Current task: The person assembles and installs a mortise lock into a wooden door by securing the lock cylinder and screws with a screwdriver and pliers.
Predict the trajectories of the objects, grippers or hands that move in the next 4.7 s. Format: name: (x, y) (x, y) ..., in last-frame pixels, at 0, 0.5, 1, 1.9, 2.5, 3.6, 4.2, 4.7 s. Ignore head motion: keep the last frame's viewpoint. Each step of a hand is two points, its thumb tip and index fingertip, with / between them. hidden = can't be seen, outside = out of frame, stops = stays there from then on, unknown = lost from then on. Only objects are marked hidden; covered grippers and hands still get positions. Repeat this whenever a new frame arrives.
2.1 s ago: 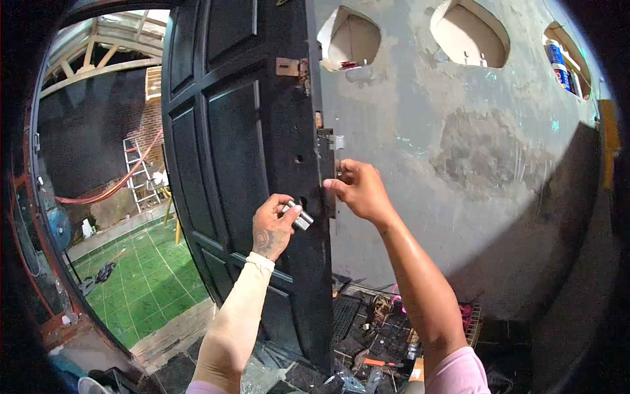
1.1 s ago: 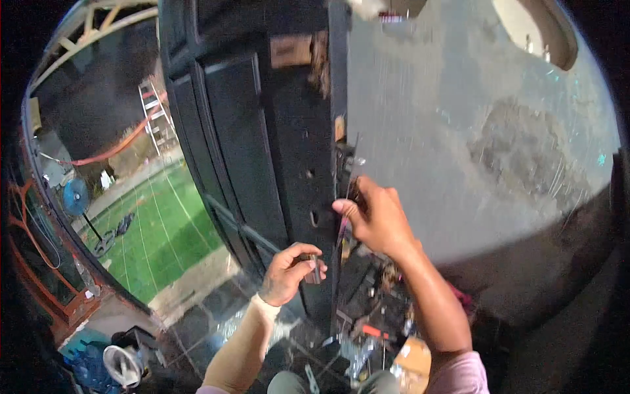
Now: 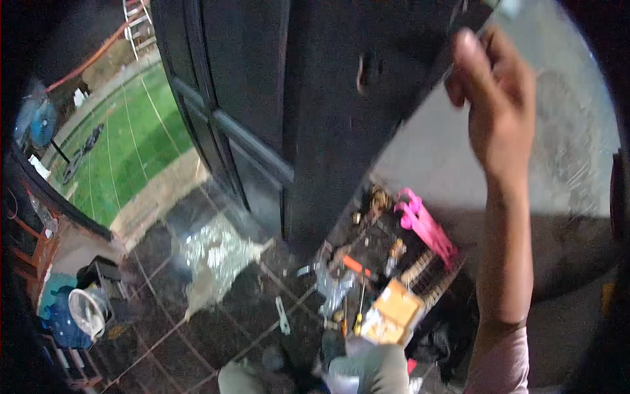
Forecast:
mortise lock body with steel faceplate: (471, 34) (498, 14) (488, 22) (472, 17) (464, 15) (468, 55) (486, 61) (477, 41)
blue plastic stool: hidden hidden hidden (293, 339) (242, 328) outside stops
black panelled wooden door: (290, 108) (240, 3) (199, 18) (270, 215) (271, 151) (237, 37) outside outside
left hand: (336, 366)/(341, 351) (319, 312)/(315, 292) (302, 331)/(292, 312) (288, 330)/(269, 309) (265, 320)/(266, 305) (374, 236)/(363, 208) unknown
right hand: (457, 34)/(447, 51) (455, 32)/(443, 32) (450, 35)/(451, 53) (438, 29)/(424, 14) (440, 10)/(428, 4) (457, 59)/(462, 67) (435, 129)/(449, 127) (427, 113)/(433, 92)

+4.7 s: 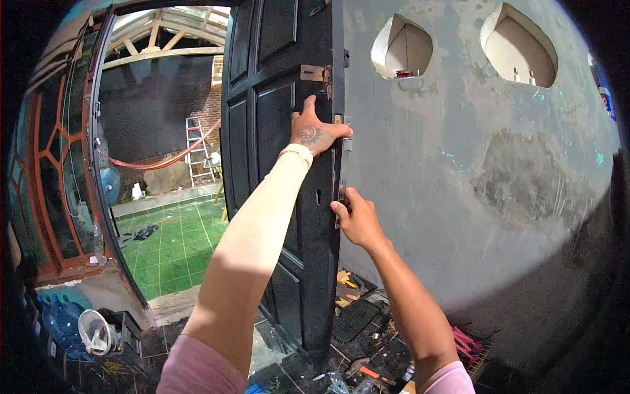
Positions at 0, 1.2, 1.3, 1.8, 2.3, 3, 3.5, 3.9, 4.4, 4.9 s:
silver lock cylinder: hidden hidden hidden hidden (288, 341) (305, 260) (297, 249) (296, 224) (308, 197) (295, 199)
long thin screw: hidden hidden hidden hidden hidden (348, 204) (343, 205) (343, 205) (336, 209) (329, 212)
black panelled wooden door: (271, 158) (290, 206) (294, 206) (275, 177) (288, 206) stops
left hand: (348, 135)/(310, 98) (336, 131)/(295, 110) (339, 131)/(297, 108) (333, 136)/(304, 125) (289, 331)/(289, 329) (301, 258)/(296, 252) (292, 247)/(289, 242) (293, 225)/(290, 219) (305, 202)/(301, 197) (293, 206)/(288, 194)
right hand: (336, 202)/(343, 196) (333, 201)/(335, 209) (335, 199)/(339, 209) (348, 199)/(347, 210) (356, 218)/(347, 218) (355, 206)/(357, 211) (347, 204)/(350, 206) (347, 202)/(349, 208) (345, 199)/(347, 203) (332, 202)/(335, 208)

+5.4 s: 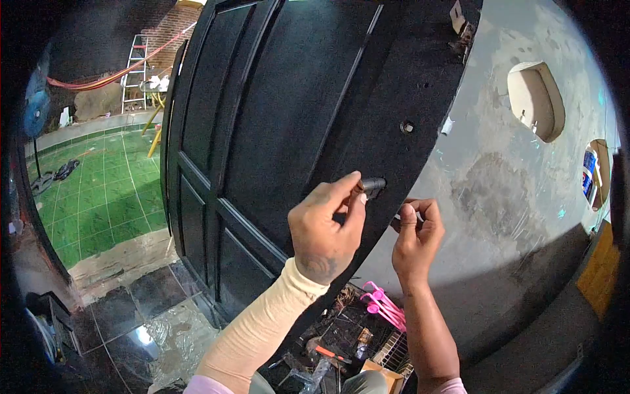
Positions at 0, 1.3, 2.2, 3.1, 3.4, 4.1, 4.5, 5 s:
left hand: (357, 196)/(357, 174) (370, 198)/(369, 178) (354, 207)/(357, 186) (359, 198)/(362, 180) stops
right hand: (407, 202)/(405, 211) (409, 212)/(403, 217) (403, 218)/(406, 224) (401, 219)/(398, 221) (401, 227)/(400, 218) (394, 221)/(401, 221) stops

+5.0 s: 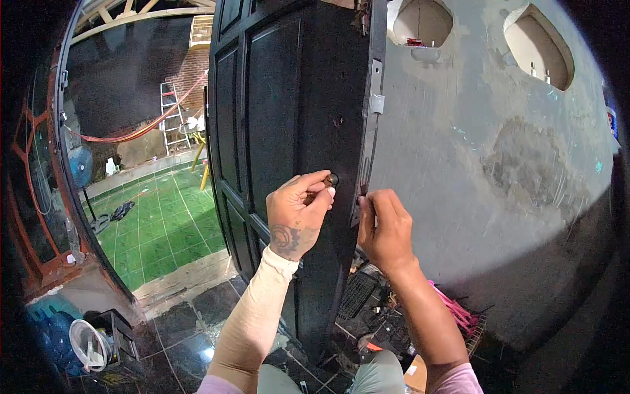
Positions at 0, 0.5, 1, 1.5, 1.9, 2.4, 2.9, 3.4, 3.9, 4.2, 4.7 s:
black panelled wooden door: (282, 148) (282, 148) (282, 148) (282, 148) (282, 148) (282, 148) (282, 148) (282, 148) (282, 148) (295, 202) (299, 205)
left hand: (329, 191)/(327, 173) (328, 192)/(325, 173) (329, 191)/(327, 172) (327, 189)/(326, 173) (328, 189)/(327, 173) (328, 190)/(327, 173) (327, 190)/(327, 173) (329, 191)/(330, 171) (377, 142)/(378, 74) (375, 114)/(385, 82) (379, 113)/(385, 84)

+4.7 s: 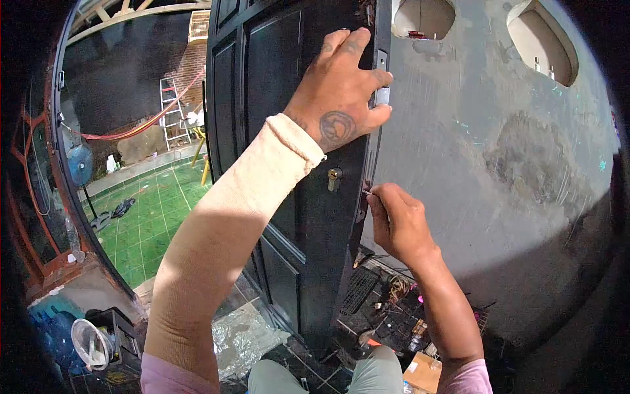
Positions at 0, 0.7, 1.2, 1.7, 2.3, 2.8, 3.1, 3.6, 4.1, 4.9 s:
mortise lock body with steel faceplate: (374, 138) (374, 149) (378, 151) (374, 153) (381, 153) stops
left hand: (378, 104)/(385, 74) (380, 104)/(384, 74) (383, 104)/(385, 80) (380, 107)/(390, 86) (388, 99)/(393, 87) (390, 108)/(392, 87) (392, 107)/(391, 86) (390, 107)/(390, 87) (390, 101)/(394, 85) (389, 109)/(391, 89)
right hand: (373, 201)/(377, 198) (369, 201)/(378, 195) (369, 195)/(377, 193) (367, 208)/(371, 196) (371, 198)/(375, 192) (375, 205)/(373, 195) (368, 191)/(372, 211) (370, 197)/(377, 203) (375, 198)/(379, 193) (371, 196)/(377, 193)

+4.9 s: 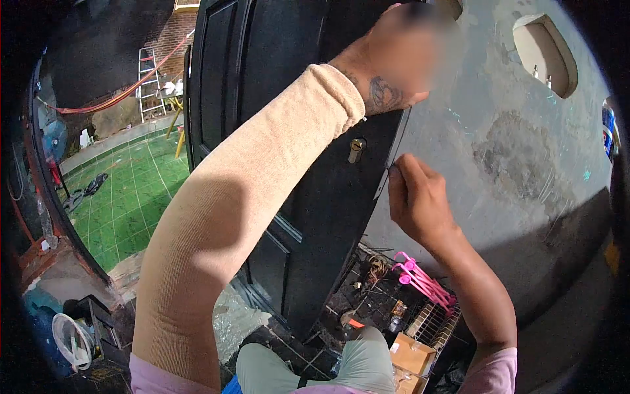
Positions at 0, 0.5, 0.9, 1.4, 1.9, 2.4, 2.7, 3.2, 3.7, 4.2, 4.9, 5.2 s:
mortise lock body with steel faceplate: (401, 128) (401, 129) (401, 129) (400, 128) (406, 111) stops
black panelled wooden door: (310, 180) (312, 179) (311, 181) (309, 181) (290, 126) stops
left hand: (425, 85)/(428, 66) (426, 82)/(429, 63) (424, 83)/(426, 67) (420, 77)/(427, 61) (349, 156)/(352, 140) (344, 159)/(349, 142) (352, 156)/(354, 135) (356, 150)/(357, 136) stops
right hand: (393, 171)/(401, 169) (398, 172)/(404, 172) (395, 171)/(402, 173) (388, 172)/(398, 172) (389, 178)/(392, 171) (388, 174)/(394, 174) (392, 169)/(397, 177) (389, 174)/(393, 191) (390, 171)/(397, 178) (391, 178)/(398, 176) stops

